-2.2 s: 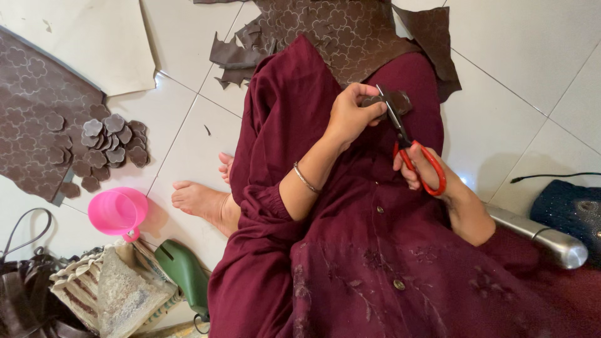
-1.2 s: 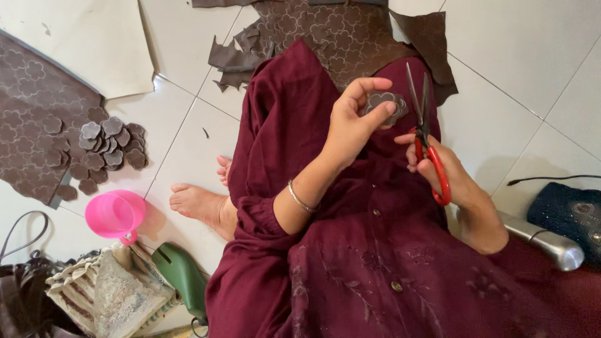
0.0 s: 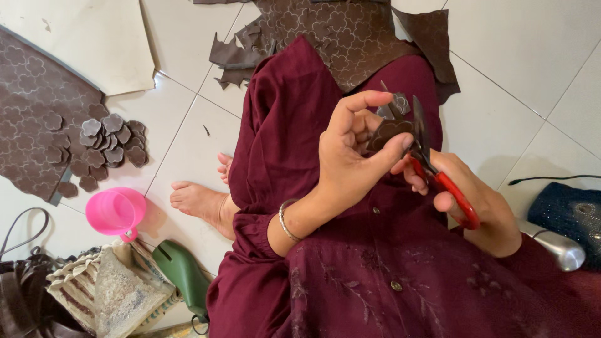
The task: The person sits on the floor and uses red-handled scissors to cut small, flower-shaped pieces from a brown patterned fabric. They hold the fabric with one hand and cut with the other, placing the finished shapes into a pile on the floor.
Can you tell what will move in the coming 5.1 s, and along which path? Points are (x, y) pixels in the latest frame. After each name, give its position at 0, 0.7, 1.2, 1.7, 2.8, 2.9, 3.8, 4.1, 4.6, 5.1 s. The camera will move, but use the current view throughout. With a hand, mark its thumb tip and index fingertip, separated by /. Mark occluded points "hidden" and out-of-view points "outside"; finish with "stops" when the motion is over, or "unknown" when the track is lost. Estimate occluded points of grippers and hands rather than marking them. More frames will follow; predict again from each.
red-handled scissors: (423, 160) (422, 153) (465, 111) (423, 148) (419, 149) (419, 148) (447, 121) (452, 115) (419, 144) (420, 148)
brown fabric flower piece: (390, 134) (388, 131) (402, 140) (383, 127) (381, 128) (380, 127) (400, 128) (394, 129) (386, 124) (387, 127)
left hand: (404, 139)/(385, 98) (401, 136)/(386, 108) (404, 138)/(403, 112) (391, 129)/(372, 87) (390, 128)/(363, 93) (390, 128)/(364, 94) (401, 128)/(400, 99) (403, 127)/(401, 120) (394, 125)/(389, 122) (395, 127)/(391, 126)
right hand: (455, 202)/(400, 174) (441, 189)/(406, 178) (427, 135)/(428, 139) (423, 188)/(400, 147) (435, 180)/(407, 175) (437, 179)/(410, 177) (425, 147)/(421, 131) (425, 148)/(418, 118) (424, 183)/(400, 156) (430, 176)/(398, 163)

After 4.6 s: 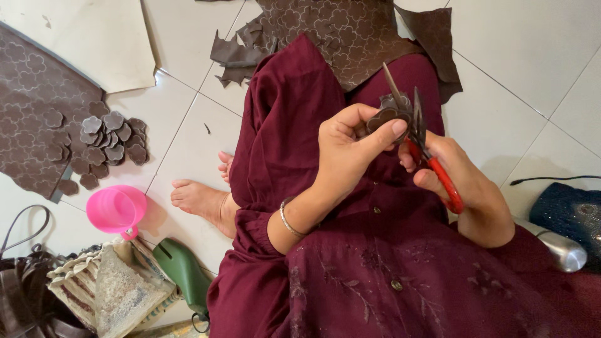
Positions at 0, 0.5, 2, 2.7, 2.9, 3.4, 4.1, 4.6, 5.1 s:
brown fabric flower piece: (387, 124) (388, 127) (382, 115) (384, 120) (384, 120) (383, 121) (382, 120) (373, 113) (385, 116)
left hand: (395, 124)/(391, 121) (396, 127)/(392, 125) (387, 120)/(378, 107) (388, 122)/(378, 113) (388, 124)/(380, 113) (387, 126)/(383, 111) (386, 127)/(382, 109) (380, 119)/(375, 109) (390, 119)/(377, 112)
right hand: (425, 183)/(401, 156) (431, 177)/(399, 162) (420, 186)/(392, 143) (430, 180)/(389, 157) (435, 180)/(396, 167) (434, 179)/(410, 174) (434, 180)/(417, 180) (447, 173)/(404, 161) (418, 183)/(393, 144)

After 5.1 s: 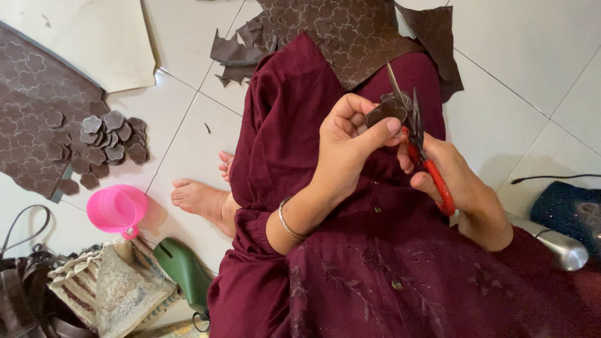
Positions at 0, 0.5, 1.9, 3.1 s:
red-handled scissors: (418, 144) (422, 142) (420, 149) (454, 105)
brown fabric flower piece: (386, 116) (383, 115) (391, 124) (393, 101)
left hand: (390, 120)/(378, 113) (390, 121)/(391, 109) (399, 131)/(393, 133) (378, 107)/(389, 98)
right hand: (419, 184)/(394, 144) (429, 177)/(395, 147) (437, 181)/(401, 173) (420, 126)/(418, 119)

